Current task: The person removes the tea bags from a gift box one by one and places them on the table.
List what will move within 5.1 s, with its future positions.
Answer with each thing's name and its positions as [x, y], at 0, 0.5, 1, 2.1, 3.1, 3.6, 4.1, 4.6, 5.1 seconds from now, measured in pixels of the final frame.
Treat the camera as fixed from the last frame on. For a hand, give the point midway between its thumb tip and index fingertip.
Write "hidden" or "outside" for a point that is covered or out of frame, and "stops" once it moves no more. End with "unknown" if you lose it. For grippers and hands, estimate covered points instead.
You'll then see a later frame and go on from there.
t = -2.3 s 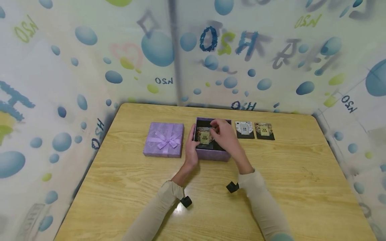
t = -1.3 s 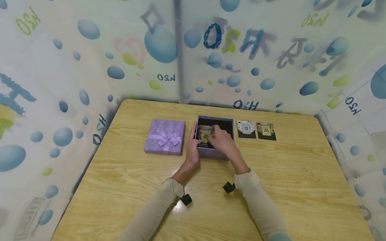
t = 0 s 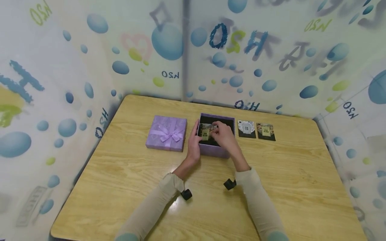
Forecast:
tea bag with yellow-green label: [205, 133] [206, 132] [209, 129] [225, 125] [248, 123] [265, 122] [272, 124] [282, 128] [287, 132]
right hand: [209, 129] [209, 126] [213, 122] [229, 117] [254, 116] [271, 117] [279, 117] [288, 121] [293, 126]

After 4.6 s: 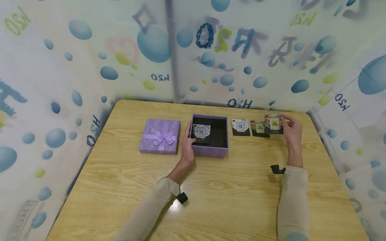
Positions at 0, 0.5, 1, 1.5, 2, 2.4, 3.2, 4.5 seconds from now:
right hand: [280, 117] [286, 122] [286, 123] [283, 124] [279, 119] [268, 113] [247, 110] [199, 135]

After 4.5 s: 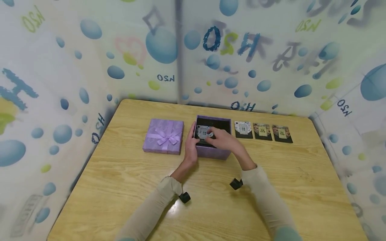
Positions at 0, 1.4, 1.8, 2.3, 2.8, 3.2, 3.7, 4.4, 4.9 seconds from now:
white and black tea bag: [203, 134] [203, 133] [204, 132] [206, 130] [212, 129] [218, 130] [227, 134] [239, 138] [244, 145]
right hand: [203, 136] [204, 128] [206, 126] [209, 124] [216, 122] [223, 123] [232, 127] [245, 130] [250, 138]

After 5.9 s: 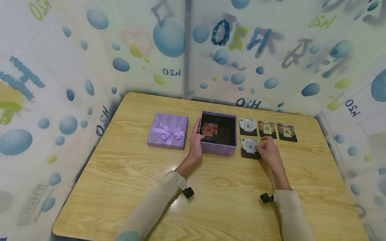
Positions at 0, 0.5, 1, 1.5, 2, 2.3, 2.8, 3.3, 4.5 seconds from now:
right hand: [256, 142] [256, 142] [251, 137] [242, 133] [232, 128] [224, 127] [208, 132] [205, 132] [209, 128]

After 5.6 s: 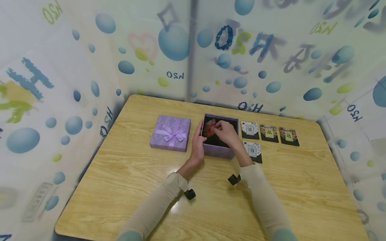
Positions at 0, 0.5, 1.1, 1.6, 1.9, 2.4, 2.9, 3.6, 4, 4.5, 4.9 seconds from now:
tea bag with red label: [210, 130] [213, 128] [220, 127] [229, 129] [235, 132] [247, 136] [266, 142] [274, 153] stops
right hand: [211, 129] [214, 127] [222, 127] [234, 128] [240, 131] [251, 135] [270, 142] [279, 152] [280, 156] [282, 154] [277, 148]

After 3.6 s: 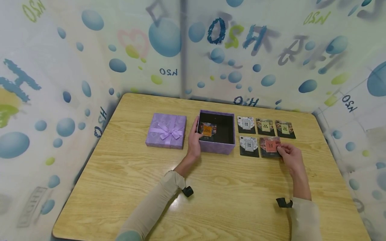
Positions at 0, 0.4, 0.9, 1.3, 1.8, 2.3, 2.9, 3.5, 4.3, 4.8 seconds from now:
right hand: [275, 146] [276, 150] [278, 147] [274, 142] [256, 131] [227, 127] [210, 132] [206, 133] [209, 122] [206, 125]

